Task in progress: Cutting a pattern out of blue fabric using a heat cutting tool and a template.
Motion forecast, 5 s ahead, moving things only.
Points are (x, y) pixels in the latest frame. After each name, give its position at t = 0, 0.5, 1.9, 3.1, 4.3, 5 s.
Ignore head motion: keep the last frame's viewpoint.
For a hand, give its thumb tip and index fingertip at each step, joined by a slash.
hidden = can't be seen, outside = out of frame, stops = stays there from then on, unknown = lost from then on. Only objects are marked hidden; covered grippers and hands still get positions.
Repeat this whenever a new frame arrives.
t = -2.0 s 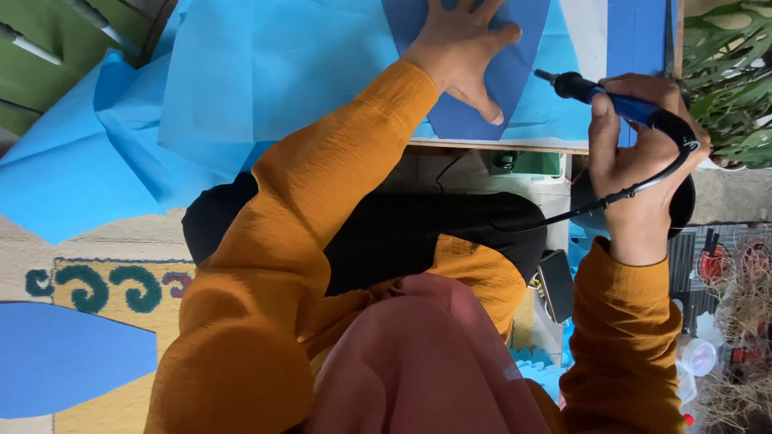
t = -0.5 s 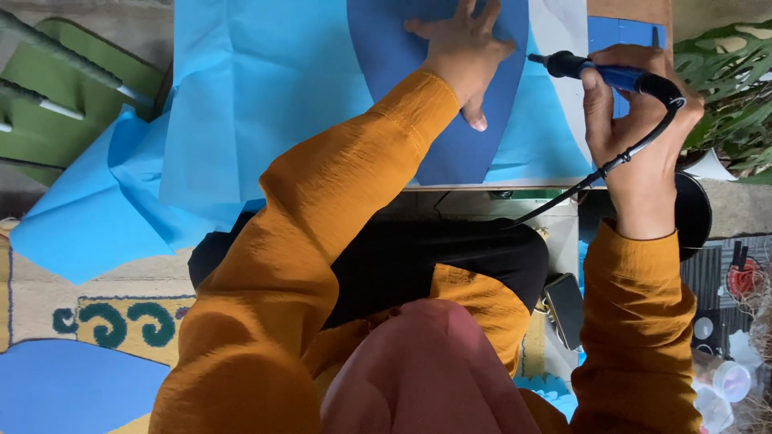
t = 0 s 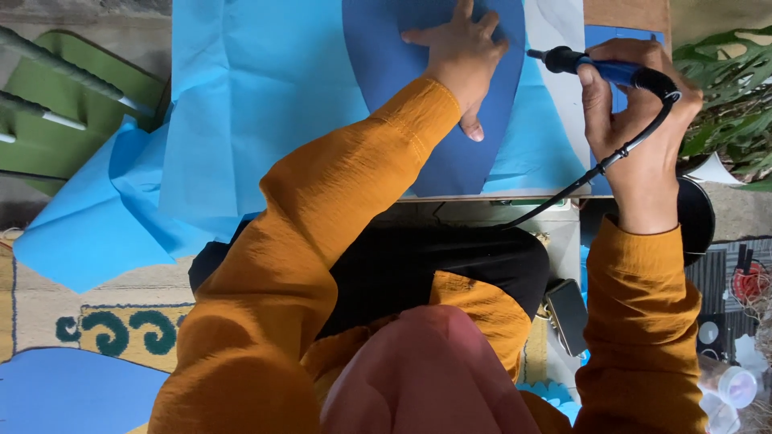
blue and black heat cutting tool: (598, 68) (603, 44) outside outside outside outside
left hand: (476, 146)/(498, 45) (474, 142)/(497, 49) (480, 112)/(487, 24) (479, 108)/(495, 21) stops
right hand: (585, 69)/(592, 55) (591, 46)/(598, 30) outside outside outside outside

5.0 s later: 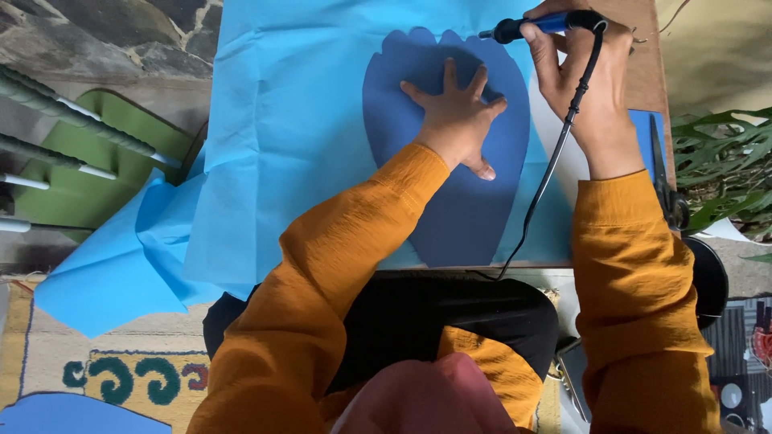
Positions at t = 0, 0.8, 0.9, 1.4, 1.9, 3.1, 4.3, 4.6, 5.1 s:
blue and black heat cutting tool: (539, 24) (524, 23) (520, 20) (501, 9) (496, 18) (458, 1) outside (425, 9) (422, 20)
left hand: (490, 181)/(503, 103) (493, 179)/(488, 85) (494, 179)/(486, 85) (495, 180)/(488, 86) (496, 181)/(488, 83) (496, 183)/(489, 87) (495, 181)/(489, 84) (497, 180)/(492, 81) (497, 181)/(490, 75)
right hand: (525, 29)/(533, 15) (508, 28)/(519, 9) (504, 23)/(515, 7) (487, 14)/outside (479, 21)/(492, 4) (443, 6)/outside (426, 8)/outside (413, 14)/outside (403, 22)/(425, 25)

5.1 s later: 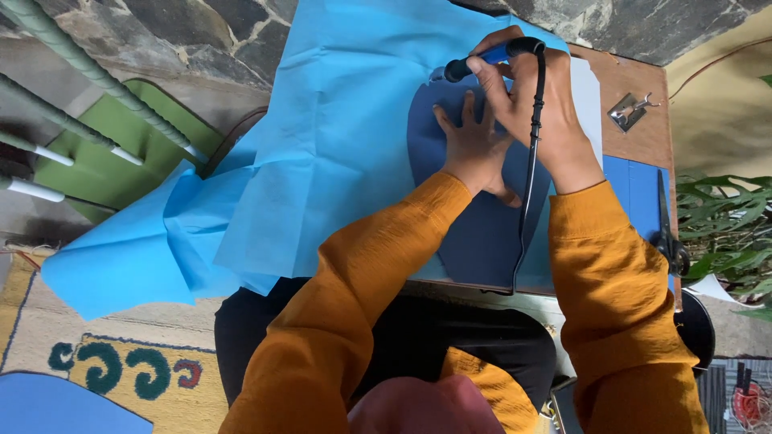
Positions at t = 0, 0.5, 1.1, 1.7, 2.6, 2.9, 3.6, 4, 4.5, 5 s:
blue and black heat cutting tool: (485, 59) (484, 63) (479, 59) (479, 60) (471, 66) (469, 75) (463, 85) (456, 105) (453, 128) (456, 155)
left hand: (519, 209)/(522, 114) (520, 209)/(520, 118) (518, 208)/(521, 113) (519, 208)/(521, 114) (520, 209)/(518, 106) (521, 210)/(514, 109) (523, 196)/(525, 109) (519, 202)/(520, 128) (521, 218)/(519, 133) (521, 215)/(513, 159)
right hand: (471, 59)/(484, 63) (470, 64)/(481, 64) (466, 63)/(494, 80) (466, 62)/(486, 71) (457, 70)/(471, 70) (454, 76)/(460, 73) (447, 90)/(461, 95) (441, 108)/(463, 118) (442, 131)/(463, 138) (445, 156)/(447, 145)

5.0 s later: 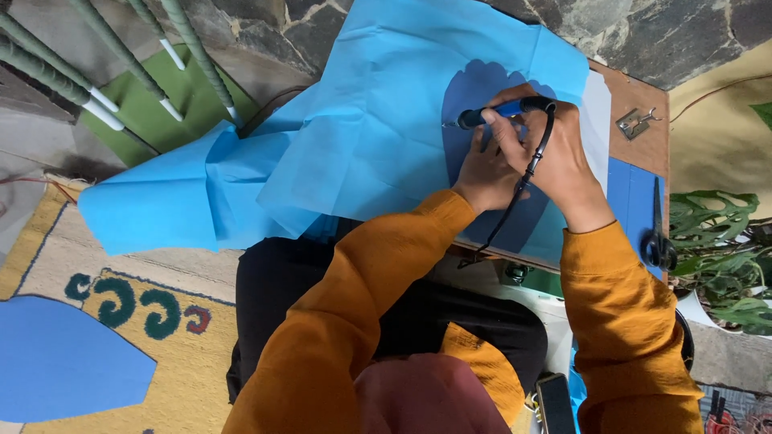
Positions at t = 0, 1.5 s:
blue and black heat cutting tool: (496, 112) (505, 154)
right hand: (487, 111)/(489, 104) (494, 152)/(494, 145)

